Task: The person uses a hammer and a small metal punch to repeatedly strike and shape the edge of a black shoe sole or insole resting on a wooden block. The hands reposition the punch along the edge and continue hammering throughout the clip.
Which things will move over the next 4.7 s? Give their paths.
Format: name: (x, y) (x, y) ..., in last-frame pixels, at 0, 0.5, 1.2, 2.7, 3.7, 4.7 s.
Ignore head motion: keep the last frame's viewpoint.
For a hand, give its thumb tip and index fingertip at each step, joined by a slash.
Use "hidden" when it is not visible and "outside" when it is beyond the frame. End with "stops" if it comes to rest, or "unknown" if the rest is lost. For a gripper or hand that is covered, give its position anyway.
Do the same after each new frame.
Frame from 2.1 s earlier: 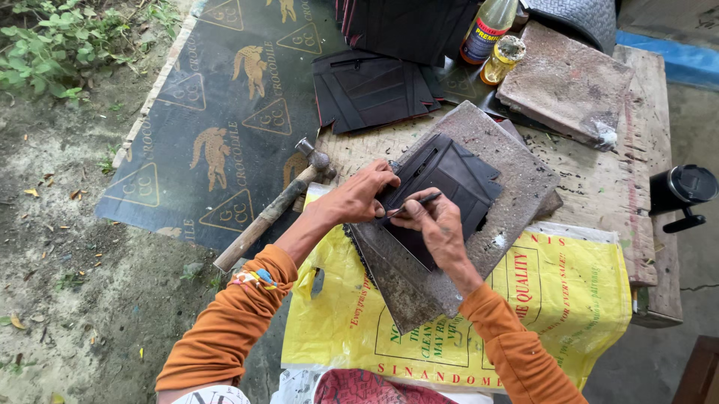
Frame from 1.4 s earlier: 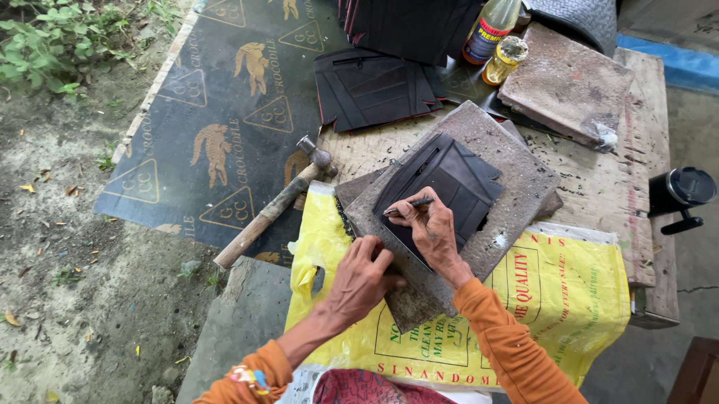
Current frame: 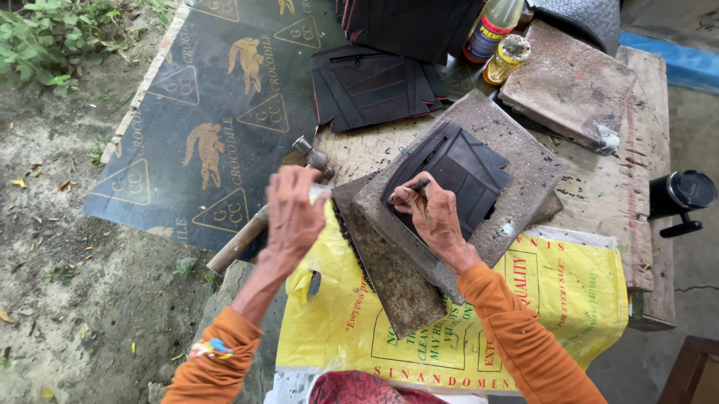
ball-peen hammer: (267, 211) (283, 194) (346, 193) (340, 198) (352, 196) (334, 203)
small metal punch: (411, 190) (405, 192) (398, 193) (393, 192) (399, 194) (424, 187)
left hand: (331, 197)/(319, 179) (305, 192)/(292, 183) (365, 201)/(351, 192) (355, 211)/(330, 209) (365, 207)/(349, 201) (359, 198)/(341, 198)
right hand: (402, 189)/(402, 194) (391, 191)/(394, 194) (385, 196)/(394, 195) (383, 197)/(395, 195) (386, 199)/(395, 199) (421, 179)/(420, 188)

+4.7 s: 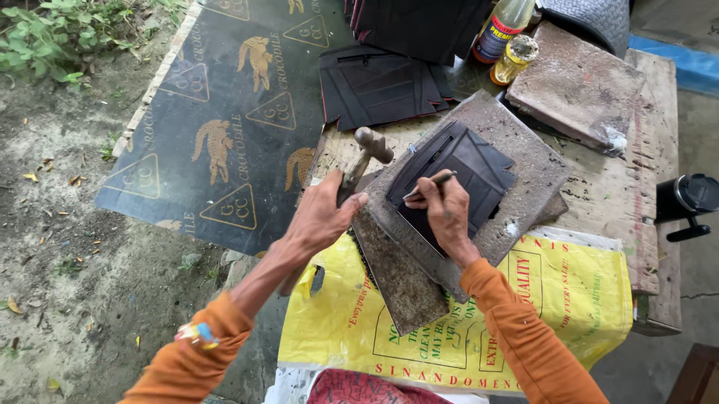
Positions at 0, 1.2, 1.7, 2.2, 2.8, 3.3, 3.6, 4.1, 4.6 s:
ball-peen hammer: (338, 199) (355, 176) (352, 193) (349, 173) (316, 196) (356, 181) (355, 191) stops
small metal punch: (428, 186) (422, 199) (423, 188) (408, 200) (402, 197) (398, 196) (397, 194) (400, 191) (415, 194)
black leather panel with zipper: (454, 182) (439, 177) stops
left hand: (363, 195)/(345, 195) (375, 180)/(357, 171) (380, 202)/(368, 178) (376, 178)/(350, 180) (337, 201)/(312, 205) (368, 196)/(350, 193) (373, 201)/(351, 196) (362, 210)/(340, 201) (367, 199)/(346, 199)
right hand: (424, 178)/(424, 187) (418, 195)/(415, 201) (426, 179)/(421, 186) (403, 199)/(403, 199) (396, 196)/(397, 200) (388, 199)/(397, 196) (388, 198)/(399, 195) (396, 197)/(402, 188) (407, 193)/(410, 194)

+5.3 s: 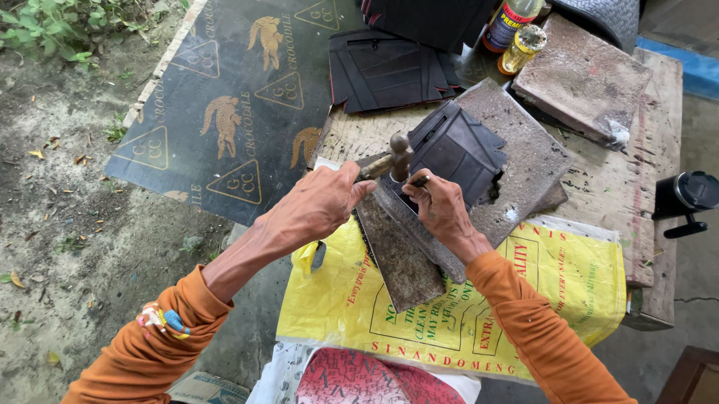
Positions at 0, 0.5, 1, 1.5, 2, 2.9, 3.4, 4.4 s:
ball-peen hammer: (357, 175) (388, 160) (358, 172) (355, 163) (360, 159) (362, 160) (345, 163) (323, 155)
small metal punch: (417, 183) (418, 186) (437, 177) (422, 173) (433, 184) (419, 186) (423, 179) (408, 182)
black leather panel with zipper: (447, 160) (447, 160) (447, 160) (438, 159) stops
left hand: (374, 184)/(346, 190) (397, 172)/(379, 168) (373, 183)/(349, 186) (389, 171)/(363, 150) (386, 167)/(366, 158) (387, 167)/(364, 158) (377, 182)/(359, 155) (349, 156)/(321, 166)
right hand: (408, 186)/(413, 185) (406, 188)/(416, 187) (427, 174)/(430, 183) (419, 161)/(417, 172) (429, 177)/(426, 183) (412, 183)/(410, 188) (423, 169)/(419, 176) (401, 180)/(403, 184)

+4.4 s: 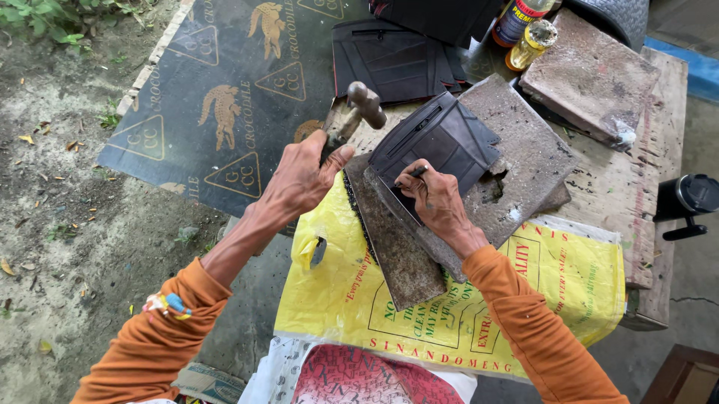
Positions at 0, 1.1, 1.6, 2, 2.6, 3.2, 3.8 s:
ball-peen hammer: (327, 147) (353, 178) (353, 181) (346, 171) (378, 178) (362, 174) (355, 177)
left hand: (354, 148)/(324, 158) (368, 190)/(344, 181) (363, 194)/(341, 191) (360, 180)/(332, 182) (394, 184)/(368, 179) (372, 193)/(350, 186) (366, 187)/(343, 188)

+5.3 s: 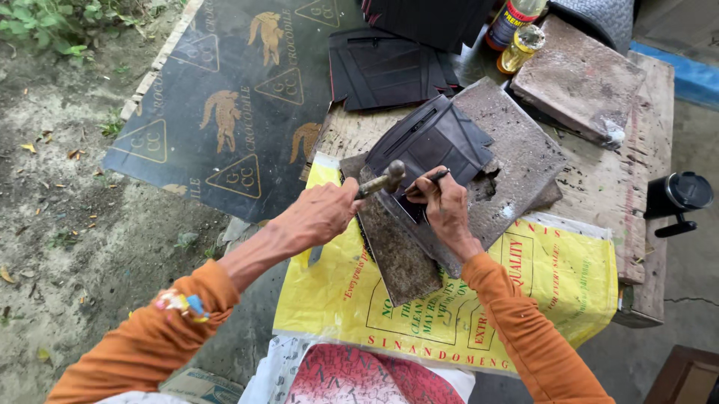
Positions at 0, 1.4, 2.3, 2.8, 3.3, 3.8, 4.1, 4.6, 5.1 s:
ball-peen hammer: (357, 192) (381, 189) (351, 167) (350, 144) (350, 140) (347, 130) (352, 171) (361, 154) (338, 146)
small metal punch: (427, 182) (414, 197) (439, 191) (453, 207) (434, 192) (414, 183) (423, 185) (407, 177) (405, 178)
black leather panel with zipper: (431, 153) (431, 153) (429, 153) (423, 143) (419, 146) (419, 145) stops
left hand: (364, 202)/(343, 198) (391, 197)/(367, 196) (386, 161)/(362, 156) (385, 143)/(364, 129) (375, 153)/(357, 134) (367, 137)/(345, 124) (374, 187)/(369, 166) (380, 168)/(364, 153) (359, 155)/(332, 156)
right hand: (423, 177)/(421, 185) (403, 194)/(414, 197) (437, 183)/(434, 190) (449, 198)/(446, 205) (430, 186)/(425, 193) (407, 183)/(405, 189) (419, 176)/(416, 183) (402, 177)/(402, 182) (397, 177)/(398, 182)

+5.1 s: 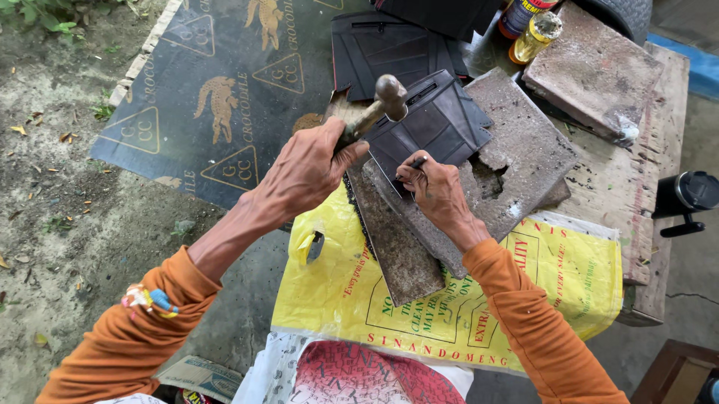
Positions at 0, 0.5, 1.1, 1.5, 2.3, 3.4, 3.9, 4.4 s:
ball-peen hammer: (344, 135) (352, 157) (343, 178) (340, 178) stops
small metal punch: (412, 167) (412, 169) (419, 174) (420, 174) (418, 173) (424, 181) (420, 181) (415, 183)
left hand: (367, 145)/(337, 145) (369, 168)/(345, 165) (356, 187)/(335, 188) (354, 185)/(334, 187) (353, 187)/(330, 191) stops
right hand: (404, 166)/(405, 171) (403, 168)/(405, 171) (410, 170)/(411, 175) (410, 175)/(411, 180) (407, 173)/(408, 178) (411, 180)/(411, 184) (405, 182)/(411, 186) (400, 184)/(406, 186)

